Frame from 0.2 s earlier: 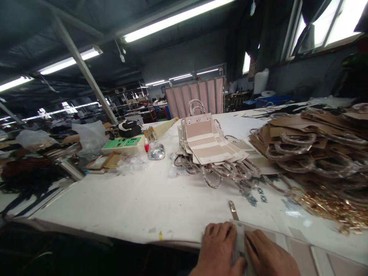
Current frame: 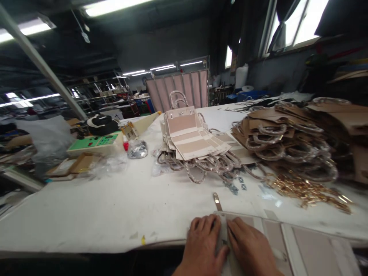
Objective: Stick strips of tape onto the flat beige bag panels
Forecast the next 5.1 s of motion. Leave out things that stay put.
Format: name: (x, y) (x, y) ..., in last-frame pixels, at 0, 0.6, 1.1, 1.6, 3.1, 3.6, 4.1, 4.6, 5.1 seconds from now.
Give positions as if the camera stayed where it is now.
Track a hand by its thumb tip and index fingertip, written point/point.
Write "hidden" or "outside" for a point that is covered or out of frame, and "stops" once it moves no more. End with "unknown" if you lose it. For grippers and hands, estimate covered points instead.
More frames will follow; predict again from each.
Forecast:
flat beige bag panel with handles: (279, 249) (279, 266) (272, 260) (273, 259) hidden hidden (284, 270) (275, 266) (274, 271)
slim metal hand tool: hidden (256, 231) (274, 191) (278, 194) hidden hidden hidden (233, 212) (216, 209)
small silver metal plate: hidden hidden hidden (272, 195) hidden hidden (229, 220) stops
left hand: (229, 252)/(225, 221) (231, 248)/(225, 218) (229, 244)/(224, 218) (227, 243)/(224, 217) unknown
right hand: (233, 231)/(229, 234) (245, 201)/(243, 206) (266, 191)/(264, 189) (275, 196)/(272, 196) unknown

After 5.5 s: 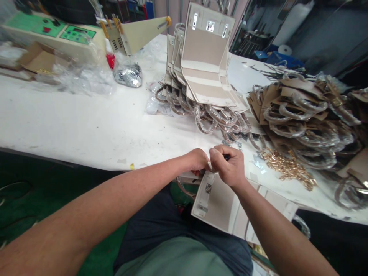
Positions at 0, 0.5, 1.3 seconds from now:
right hand: (211, 149)/(218, 166) (228, 150)/(232, 169) (227, 151)/(230, 168)

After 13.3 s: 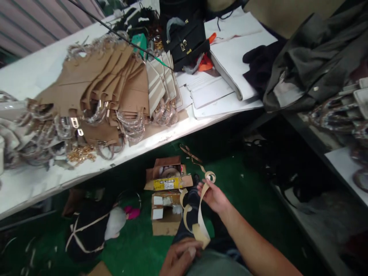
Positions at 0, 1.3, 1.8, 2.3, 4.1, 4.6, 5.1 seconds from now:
long beige tape strip: (200, 215) outside outside (268, 263) (293, 251) (307, 236) (308, 228)
right hand: (207, 179)/(203, 180) (219, 255)/(228, 214) (323, 232)/(289, 227) (263, 266)/(244, 237) (343, 221)/(321, 215) outside outside

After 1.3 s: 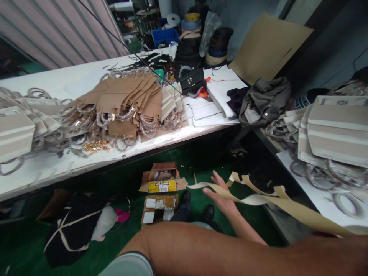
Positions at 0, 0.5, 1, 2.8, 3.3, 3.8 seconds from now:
long beige tape strip: (253, 199) (265, 188) (231, 183) (243, 181) (253, 178) (247, 164)
right hand: (207, 191)/(213, 174) (253, 165)/(241, 168) (226, 179)/(220, 176) (264, 164)/(258, 166) (299, 156)/(291, 159) (273, 145)/(269, 145)

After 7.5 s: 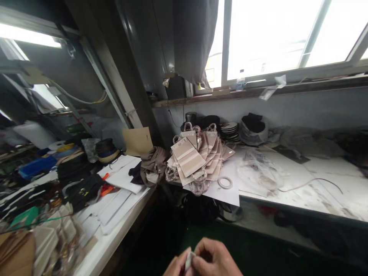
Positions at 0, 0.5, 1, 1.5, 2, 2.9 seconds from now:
long beige tape strip: (189, 259) (195, 206) (182, 170) (159, 161) (163, 168) (163, 170)
right hand: (196, 262)/(197, 264) (199, 209)/(196, 204) (185, 171)/(183, 170) (181, 154)/(180, 155) (181, 139)/(181, 140) (183, 140)/(183, 139)

